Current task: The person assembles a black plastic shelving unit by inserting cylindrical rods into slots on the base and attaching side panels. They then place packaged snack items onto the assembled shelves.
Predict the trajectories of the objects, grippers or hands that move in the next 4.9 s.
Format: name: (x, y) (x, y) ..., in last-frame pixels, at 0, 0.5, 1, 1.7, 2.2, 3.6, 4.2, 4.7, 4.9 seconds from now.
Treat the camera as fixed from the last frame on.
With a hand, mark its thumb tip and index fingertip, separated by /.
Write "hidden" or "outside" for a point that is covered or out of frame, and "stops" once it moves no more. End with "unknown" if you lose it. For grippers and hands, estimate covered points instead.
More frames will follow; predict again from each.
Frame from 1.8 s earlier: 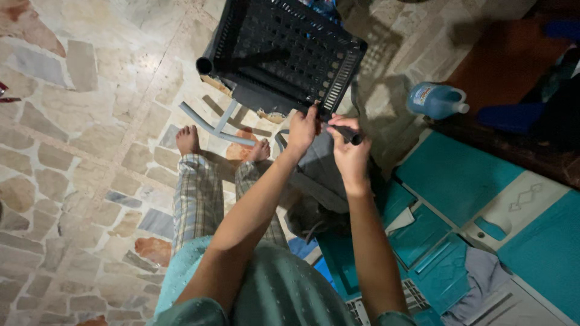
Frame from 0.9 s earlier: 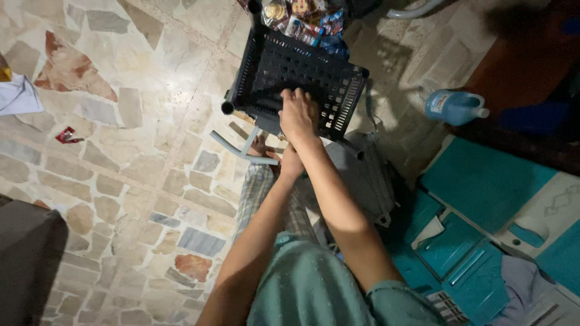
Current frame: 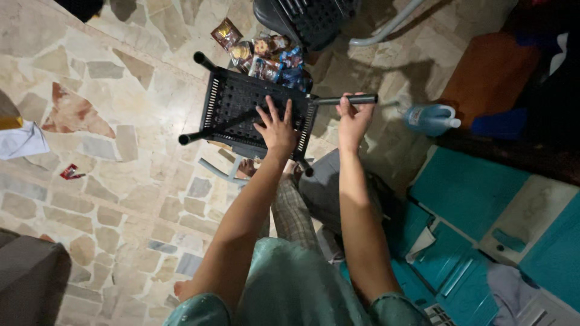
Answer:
black plastic rod: (344, 100) (319, 105) (321, 98) (314, 97) (314, 85) (314, 85) hidden hidden hidden
black perforated shelf basket: (317, 16) (317, 16) (317, 16) (317, 16) (317, 16) outside (303, 6) (250, 111) (251, 105)
left hand: (299, 133)/(289, 100) (287, 124)/(288, 94) (287, 125)/(287, 95) (289, 127)/(284, 94) (283, 92)/(285, 79) (294, 1)/outside outside (173, 75)/(167, 47) (172, 67)/(165, 40)
right hand: (344, 99)/(357, 95) (319, 106)/(325, 98) (313, 100)/(315, 94) (325, 82)/(313, 90) (367, 68)/(364, 65) (324, 26)/(329, 16) (367, 41)/(366, 16) (312, 130)/(315, 112) (311, 128)/(313, 110)

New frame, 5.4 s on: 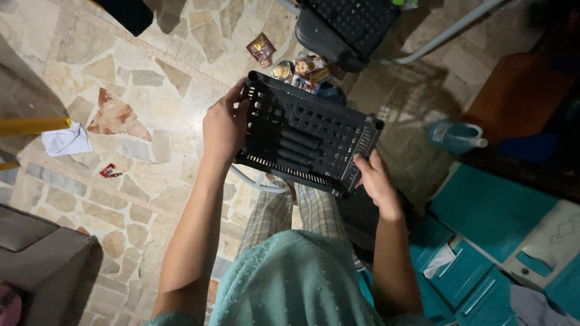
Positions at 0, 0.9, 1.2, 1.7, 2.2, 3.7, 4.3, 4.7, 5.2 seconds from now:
black perforated shelf basket: (306, 134) (309, 131) (307, 132) (303, 135) (297, 137) (306, 136) (307, 135) (300, 136) (259, 151)
left hand: (246, 102)/(244, 80) (246, 102)/(246, 76) (273, 106)/(261, 67) (349, 122)/(357, 111) (345, 122)/(346, 111) (329, 186)/(339, 180) (322, 188)/(353, 182) (319, 187)/(350, 180) (212, 170)/(192, 153)
right hand: (357, 156)/(356, 144) (357, 151)/(355, 150) (359, 149)/(357, 145) (374, 146)/(373, 135) (350, 128)/(353, 115) (325, 183)/(331, 173) (329, 173)/(329, 167) (325, 172)/(337, 158) (300, 161)/(295, 150)

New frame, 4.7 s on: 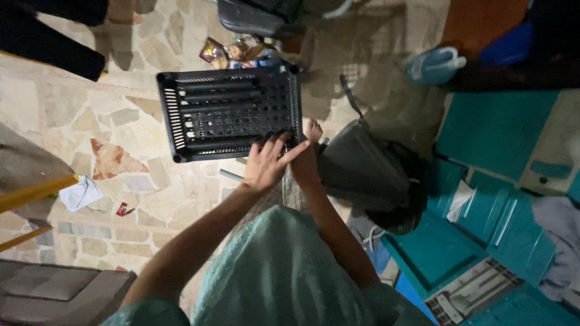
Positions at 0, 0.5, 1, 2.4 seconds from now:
black perforated shelf basket: (231, 112) (198, 122) (212, 109) (226, 120)
left hand: (283, 158)/(306, 141) (182, 172)/(156, 162) (191, 145)/(184, 134) (179, 99)/(159, 77)
right hand: (291, 143)/(300, 125) (237, 136)/(229, 127) (175, 156)/(162, 148) (185, 70)/(177, 57)

